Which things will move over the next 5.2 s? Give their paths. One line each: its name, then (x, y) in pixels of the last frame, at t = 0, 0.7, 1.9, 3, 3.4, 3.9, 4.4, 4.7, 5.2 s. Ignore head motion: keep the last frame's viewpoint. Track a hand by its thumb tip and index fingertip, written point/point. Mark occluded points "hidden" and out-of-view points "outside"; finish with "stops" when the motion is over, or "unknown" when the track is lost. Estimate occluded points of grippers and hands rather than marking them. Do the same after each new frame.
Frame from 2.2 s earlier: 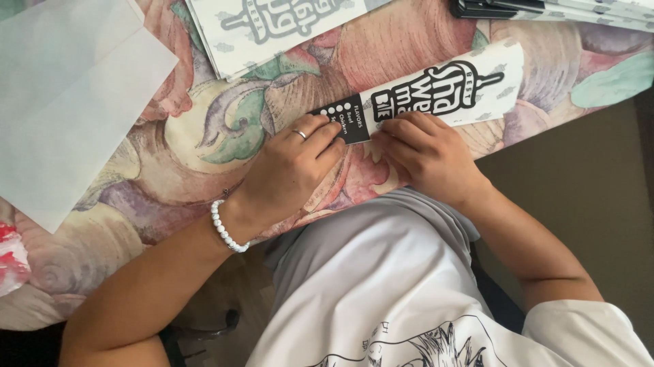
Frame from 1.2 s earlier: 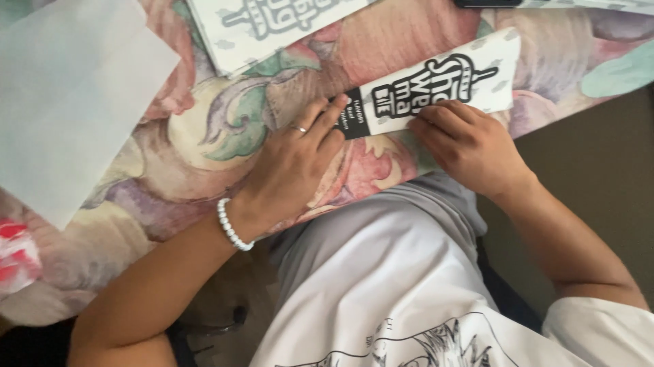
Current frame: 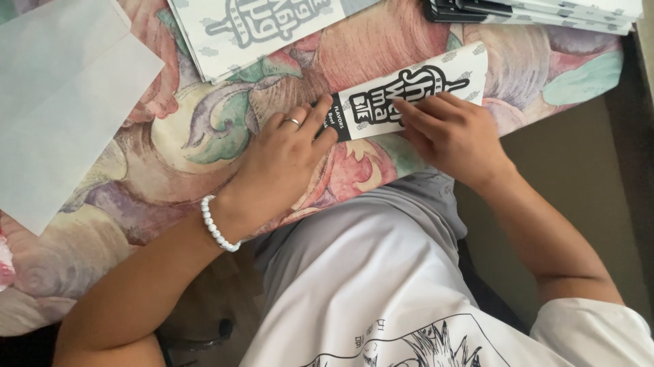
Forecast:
black-and-white printed shawarma paper wrapper: (393, 102) (393, 101) (387, 100) (385, 102) (386, 97) (392, 84) (388, 99) (384, 100) (408, 114)
left hand: (316, 147)/(323, 138) (317, 145)/(324, 143) (347, 134)/(350, 134) (353, 139)/(393, 119) (354, 151)/(382, 117) (315, 141)/(330, 125) (325, 146)/(351, 127) (317, 147)/(355, 126) (345, 115)/(347, 101)
right hand: (404, 120)/(396, 109) (423, 60)/(411, 60) (447, 128)/(442, 123) (481, 46)/(469, 46) (438, 132)/(427, 122) (381, 113)/(347, 93) (492, 64)/(468, 49) (436, 131)/(425, 124) (485, 90)/(549, 40)

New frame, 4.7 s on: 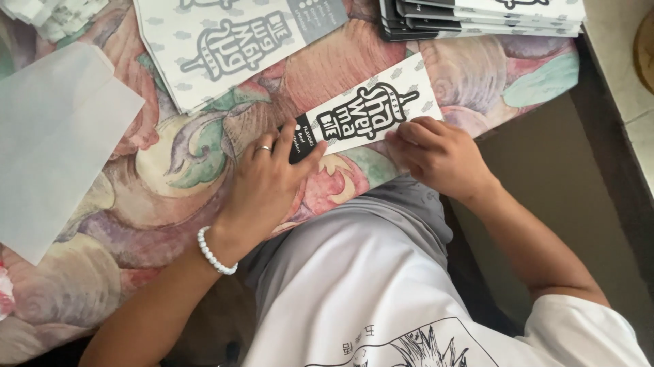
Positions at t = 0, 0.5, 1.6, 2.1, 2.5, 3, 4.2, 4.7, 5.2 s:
black-and-white printed shawarma paper wrapper: (353, 116) (377, 128) outside stops
black-and-white printed shawarma wrapper sheets: (233, 26) (233, 26) (229, 2) (226, 13) (226, 9) (231, 8) (371, 75) (380, 65) (372, 85)
left hand: (290, 165)/(323, 143) (314, 133)/(313, 121) (205, 89)/(194, 84) (199, 82)/(186, 76) (202, 78)/(167, 63) (200, 74)/(185, 72) (303, 70)/(298, 66) (301, 75)/(291, 68) (290, 87)/(280, 80)
right hand: (401, 142)/(389, 136) (440, 101)/(489, 52) (206, 91)/(202, 78) (214, 39)/(223, 20) (213, 74)/(212, 68) (214, 72)/(213, 58) (463, 73)/(591, 23) (450, 87)/(532, 21) (441, 88)/(520, 25)

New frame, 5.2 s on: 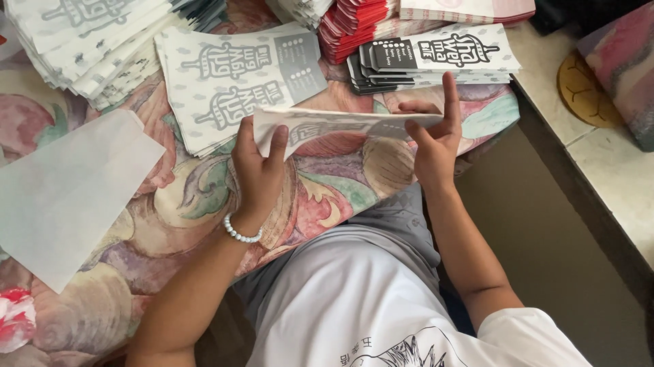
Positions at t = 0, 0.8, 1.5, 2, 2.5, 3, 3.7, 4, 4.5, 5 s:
black-and-white printed shawarma wrapper sheets: (345, 124) (348, 112) (354, 116) (355, 116) (335, 108) (336, 128) (343, 180) stops
left hand: (279, 127)/(272, 123) (276, 128)/(275, 126) (275, 128)/(268, 115) (279, 128)/(276, 120) (277, 130)/(274, 113) (280, 149)/(285, 140) (290, 139)/(288, 140) (289, 140)/(288, 139) (280, 139)/(282, 143) (279, 137)/(280, 147)
right hand: (403, 124)/(452, 75) (406, 126)/(447, 81) (406, 125)/(436, 86) (407, 128)/(433, 87) (376, 70)/(380, 51) (367, 73)/(368, 79) (331, 131)/(331, 130) (333, 127)/(334, 132) (340, 132)/(325, 131) (339, 135)/(313, 143)

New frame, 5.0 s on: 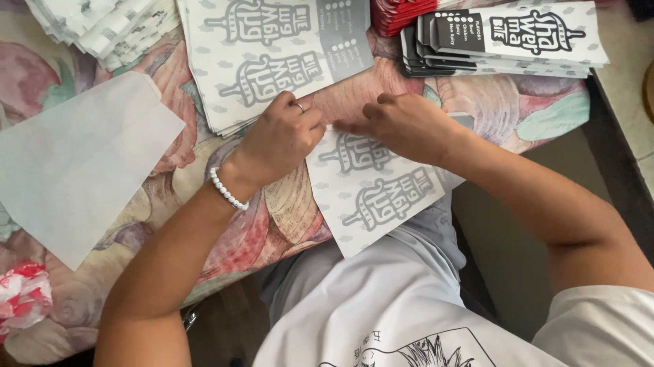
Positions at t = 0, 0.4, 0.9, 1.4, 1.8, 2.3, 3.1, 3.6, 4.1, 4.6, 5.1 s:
black-and-white printed shawarma wrapper sheets: (378, 175) (382, 174) (391, 172) (393, 175) (391, 175) (391, 172) (393, 175) (394, 175) (385, 175) (387, 175) (384, 180)
left hand: (314, 123)/(313, 134) (311, 131)/(325, 117) (330, 151)/(342, 122) (335, 152)/(359, 123) (337, 149)/(363, 125) (356, 147)/(361, 128) (375, 146)/(401, 122) (379, 147)/(403, 123) (342, 159)/(347, 127) (352, 162)/(356, 125) (353, 162)/(353, 122)
right hand: (382, 126)/(350, 132) (382, 125)/(353, 129) (440, 111)/(420, 110) (437, 123)/(410, 124) (434, 122)/(394, 124) (440, 123)/(429, 123) (455, 132)/(440, 120) (433, 135)/(420, 119) (425, 138)/(414, 126) (424, 138)/(417, 138) (369, 148)/(362, 138)

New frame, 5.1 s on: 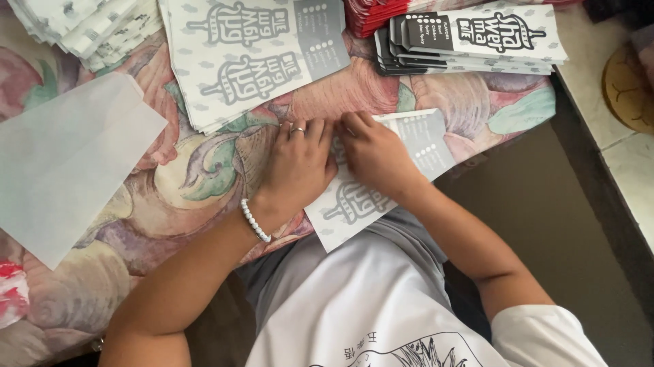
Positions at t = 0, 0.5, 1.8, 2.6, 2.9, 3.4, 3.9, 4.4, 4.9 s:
black-and-white printed shawarma wrapper sheets: (363, 175) (367, 171) (428, 104) (409, 148) (366, 131) (371, 138) (373, 130) (381, 146) (381, 141)
left hand: (332, 159)/(331, 120) (332, 156)/(331, 120) (382, 108)/(377, 87) (256, 145)/(273, 105) (299, 141)/(290, 120) (290, 131)/(289, 128) (294, 141)/(295, 137) (316, 185)/(316, 185) (315, 185)/(316, 182)
right hand: (348, 145)/(342, 136) (426, 133)/(420, 117) (489, 129)/(557, 67) (434, 107)/(424, 100) (375, 96)/(379, 94) (378, 101)/(386, 106) (344, 197)/(338, 189) (345, 199)/(337, 193) (343, 183)/(338, 179)

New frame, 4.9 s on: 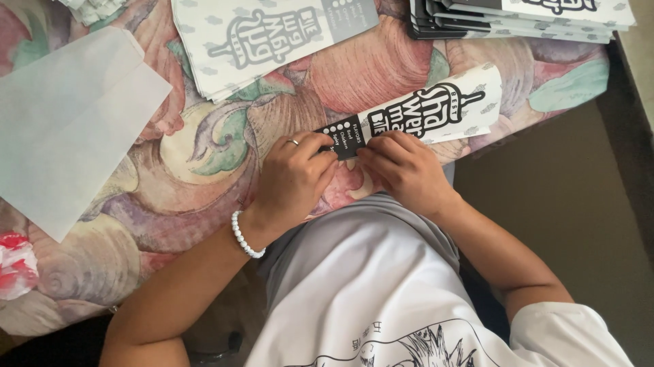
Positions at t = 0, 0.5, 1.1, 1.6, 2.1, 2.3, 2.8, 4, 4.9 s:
left hand: (334, 160)/(335, 157) (332, 161)/(332, 158) (328, 155)/(329, 155) (334, 160)/(334, 154) (330, 163)/(334, 153) (334, 161)/(349, 145) (339, 156)/(356, 143) (343, 161)/(356, 144) (348, 168)/(375, 152)
right hand: (366, 160)/(360, 155) (393, 153)/(385, 151) (404, 148)/(401, 149) (421, 145)/(420, 143) (418, 145)/(418, 144) (406, 146)/(403, 147) (419, 146)/(411, 144) (369, 125)/(357, 120) (449, 119)/(477, 94)

